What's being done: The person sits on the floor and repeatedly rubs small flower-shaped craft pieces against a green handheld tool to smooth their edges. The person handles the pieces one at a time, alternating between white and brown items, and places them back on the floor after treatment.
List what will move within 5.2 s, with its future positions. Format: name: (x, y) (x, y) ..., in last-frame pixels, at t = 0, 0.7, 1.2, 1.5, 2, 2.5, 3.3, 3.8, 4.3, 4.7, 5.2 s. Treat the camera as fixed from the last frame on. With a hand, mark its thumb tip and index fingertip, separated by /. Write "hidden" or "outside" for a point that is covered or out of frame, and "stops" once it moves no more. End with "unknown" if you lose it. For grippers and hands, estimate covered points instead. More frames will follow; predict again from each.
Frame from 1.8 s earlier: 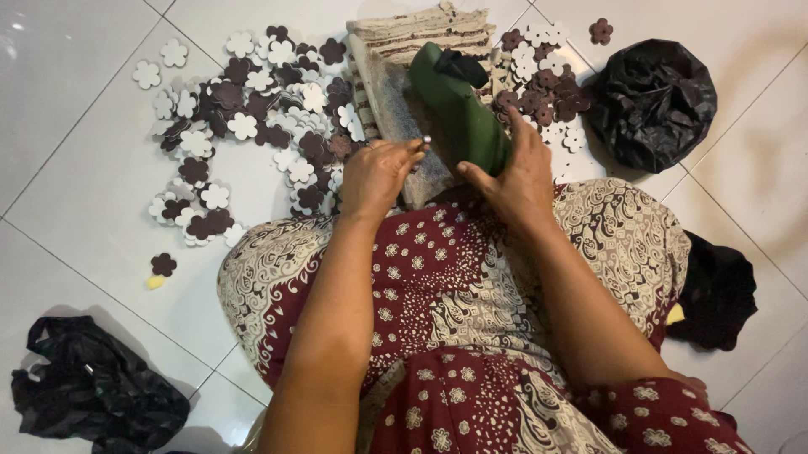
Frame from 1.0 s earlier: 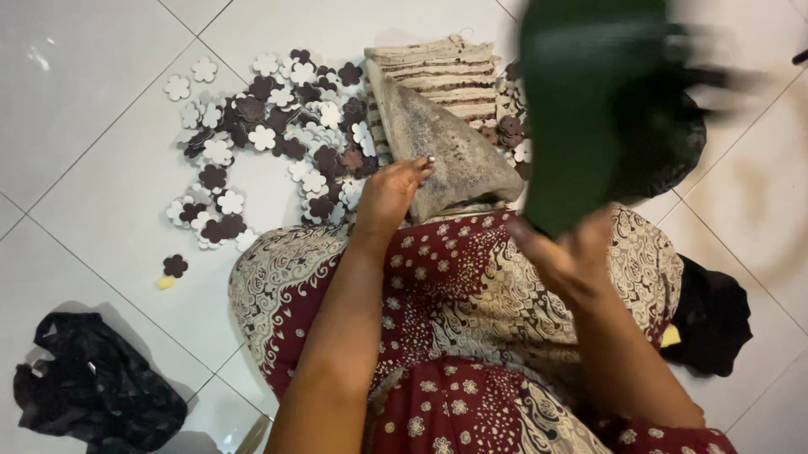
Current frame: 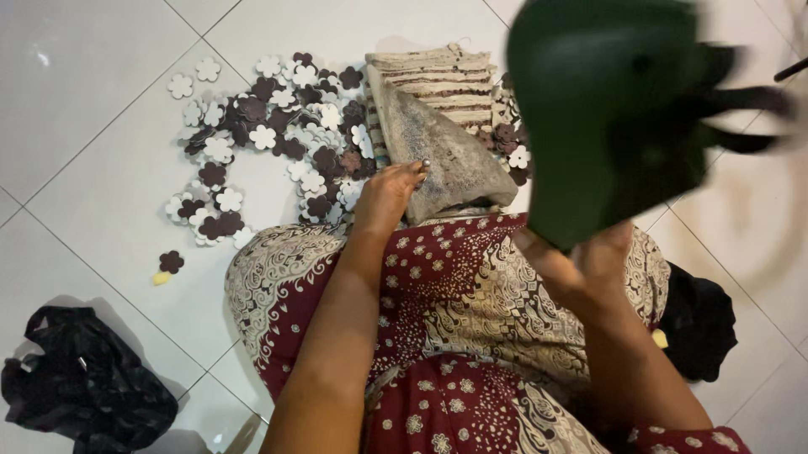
green plastic shoe last with black strap: (606, 120) (458, 171) (449, 174) (567, 125) (469, 150) (456, 136) stops
thin metal hole punch: (424, 165) (425, 166) (426, 166) (427, 166) (424, 164) (413, 164) (418, 175) (397, 159) (298, 139) (303, 132) (318, 126)
left hand: (420, 181)/(425, 183) (419, 179)/(421, 175) (414, 182)/(418, 173) (422, 174)/(426, 176) (410, 176)/(419, 173) (415, 171)/(413, 162) (421, 174)/(417, 174) (404, 159)/(408, 148) (313, 139)/(305, 122) (317, 135)/(308, 121) (334, 132)/(323, 115)
right hand: (514, 231)/(541, 204) (468, 251)/(506, 182) (467, 248)/(496, 177) (498, 243)/(521, 207) (460, 219)/(509, 163) (440, 190)/(462, 146) (431, 195)/(437, 171) (441, 193)/(446, 169) (454, 174)/(453, 158) (350, 204)/(352, 192) (379, 204)/(379, 188)

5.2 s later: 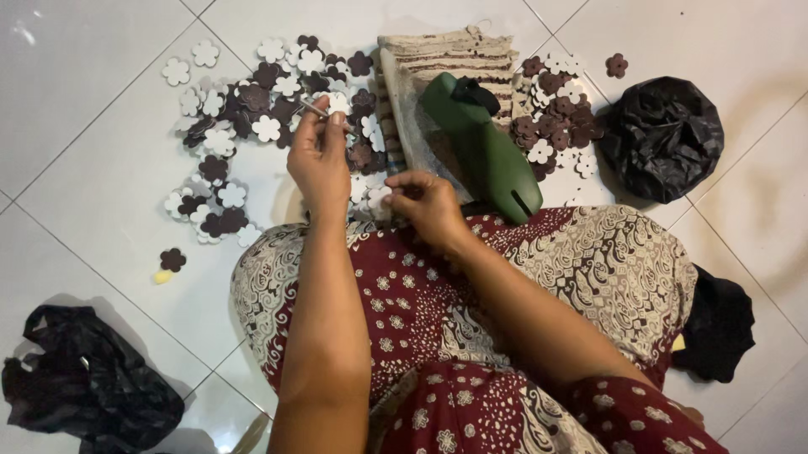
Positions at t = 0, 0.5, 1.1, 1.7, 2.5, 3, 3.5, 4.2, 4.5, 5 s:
green plastic shoe last with black strap: (481, 145) (481, 145) (481, 145) (481, 145) (472, 135) (471, 131) (617, 81) (471, 188) (622, 152) (480, 170)
thin metal hole punch: (322, 113) (316, 112) (336, 114) (410, 151) (425, 159) (431, 163) (434, 160) (436, 161) (437, 161) hidden
left hand: (339, 120)/(327, 101) (335, 119)/(324, 101) (355, 123)/(347, 104) (422, 158)/(419, 155) (429, 170)/(428, 161) (434, 171)/(431, 175) (447, 186)/(438, 168) (424, 179)/(426, 175) (435, 173)/(436, 174) (426, 180)/(430, 168)
right hand: (386, 196)/(386, 179) (358, 204)/(358, 191) (451, 161)/(453, 154) (490, 191)/(489, 174) (472, 191)/(513, 144) (472, 191)/(515, 124) (522, 174)/(571, 125) (472, 253)/(509, 175) (529, 277)/(598, 186) (479, 245)/(521, 171)

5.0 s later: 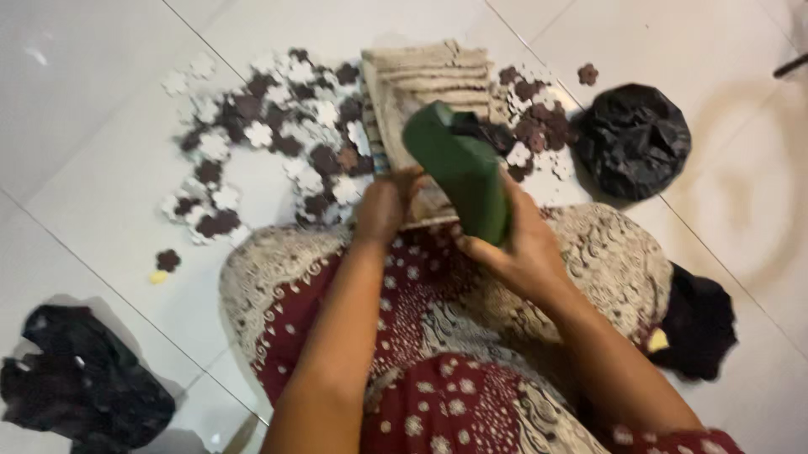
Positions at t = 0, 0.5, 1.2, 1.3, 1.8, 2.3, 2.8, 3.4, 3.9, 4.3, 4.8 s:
green plastic shoe last with black strap: (460, 170) (443, 176) (448, 132) (458, 141) (458, 141) (458, 141) (458, 141) (449, 144) (446, 144) (444, 134) (636, 185)
thin metal hole punch: hidden hidden (407, 163) (407, 169) (411, 174) (378, 155) (397, 161) (398, 162) (406, 166) (422, 172) (426, 169)
left hand: (417, 187)/(420, 176) (410, 186)/(414, 183) (411, 172)/(412, 162) (414, 176)/(414, 165) (420, 177)/(410, 177) (386, 155)/(386, 147) (407, 166)/(406, 157) (411, 170)/(409, 162) (415, 173)/(413, 166) (423, 180)/(419, 170) (424, 179)/(424, 183)
right hand: (465, 246)/(504, 174) (460, 250)/(491, 185) (444, 183)/(461, 147) (431, 191)/(444, 165) (425, 191)/(429, 175) (440, 188)/(444, 168) (425, 186)/(426, 163) (486, 151)/(496, 132) (484, 153)/(490, 138) (444, 190)/(482, 130) (475, 231)/(488, 199)

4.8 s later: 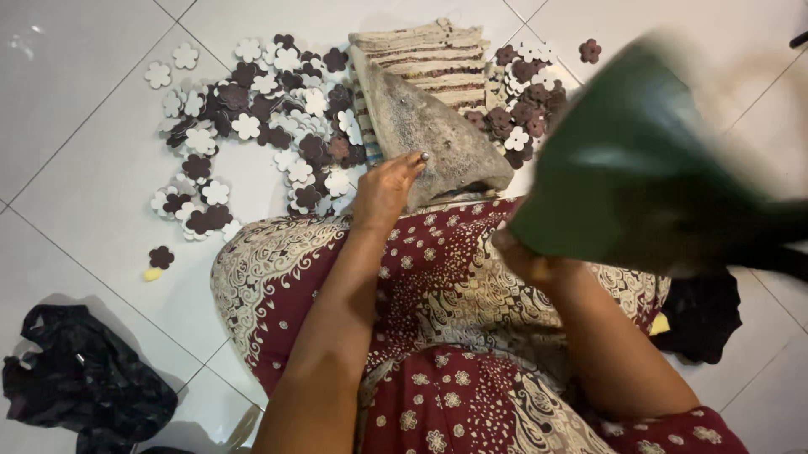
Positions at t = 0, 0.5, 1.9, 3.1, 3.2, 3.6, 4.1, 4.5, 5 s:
green plastic shoe last with black strap: (638, 170) (470, 143) (443, 125) stops
thin metal hole punch: (423, 156) (426, 156) (401, 148) (333, 150) (314, 147) (313, 127) (310, 126) (310, 125) (362, 134)
brown flower cutout: hidden hidden (416, 156) (434, 168) (444, 162) hidden hidden hidden hidden
left hand: (422, 167)/(422, 171) (426, 161)/(427, 150) (407, 157)/(406, 149) (343, 153)/(324, 128) (326, 144)/(318, 130) (311, 124)/(311, 110) (309, 123)/(308, 108) (309, 119)/(307, 105) (380, 138)/(375, 122)
right hand: (472, 220)/(486, 188) (467, 229)/(503, 164) (443, 175)/(475, 121) (447, 177)/(449, 157) (458, 173)/(460, 151) (450, 157)/(447, 143) (340, 193)/(337, 179) (354, 205)/(352, 194) (427, 178)/(423, 168)

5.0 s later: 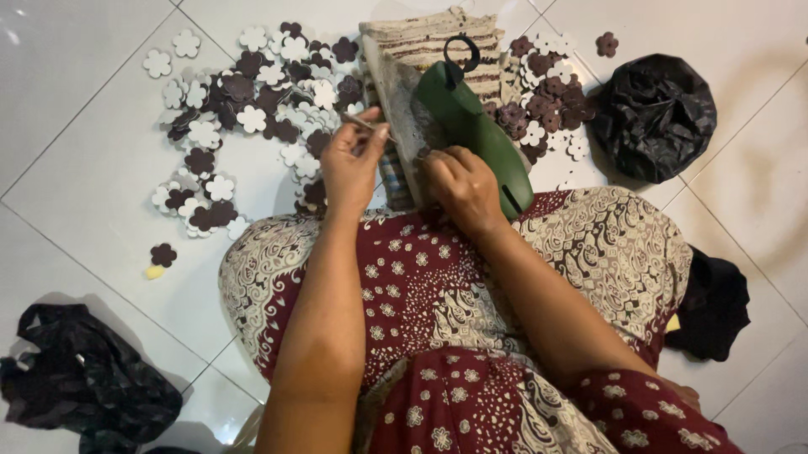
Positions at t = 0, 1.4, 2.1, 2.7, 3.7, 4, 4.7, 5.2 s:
green plastic shoe last with black strap: (472, 134) (467, 120) (549, 106) (471, 175) (484, 161) (589, 151) (466, 122) (477, 128)
thin metal hole punch: (367, 126) (425, 153) (436, 153) hidden hidden (436, 157) (415, 147) (415, 155)
brown flower cutout: hidden (422, 174) hidden hidden hidden hidden (433, 161) (435, 167)
left hand: (386, 131)/(381, 114) (429, 165)/(432, 154) (434, 160)/(436, 166) (422, 173)/(429, 157) (435, 167)/(433, 153) (433, 169)/(438, 154) (422, 156)/(422, 143) (427, 164)/(424, 155)
right hand: (434, 173)/(431, 162) (463, 168)/(504, 132) (500, 203)/(537, 154) (467, 229)/(503, 158) (473, 226)/(512, 155) (493, 226)/(541, 161) (457, 174)/(480, 121) (434, 174)/(443, 156)

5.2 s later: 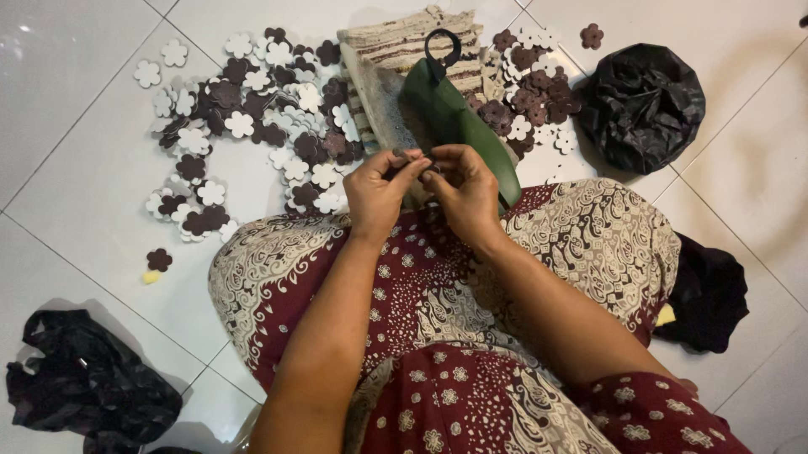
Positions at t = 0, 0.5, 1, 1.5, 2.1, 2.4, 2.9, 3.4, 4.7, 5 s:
green plastic shoe last with black strap: (458, 126) (458, 126) (458, 126) (458, 126) (458, 126) (458, 126) (451, 129) (449, 128) (447, 119) (474, 106)
thin metal hole punch: (407, 155) (389, 145) (295, 123) (296, 121) (373, 133) (395, 147) (400, 148) (404, 155) (419, 162) (423, 160)
left hand: (419, 163)/(415, 155) (392, 143)/(395, 133) (304, 119)/(298, 103) (303, 116)/(302, 103) (387, 138)/(383, 125) (407, 152)/(407, 142) (412, 158)/(412, 149) (414, 163)/(412, 152) (422, 174)/(420, 161) (425, 172)/(429, 163)
right hand: (426, 173)/(434, 155) (433, 173)/(440, 152) (462, 141)/(468, 121) (360, 206)/(356, 201) (423, 165)/(415, 154) (432, 192)/(423, 175) (501, 149)/(500, 132) (489, 153)/(490, 136) (454, 184)/(491, 114) (487, 177)/(534, 112)

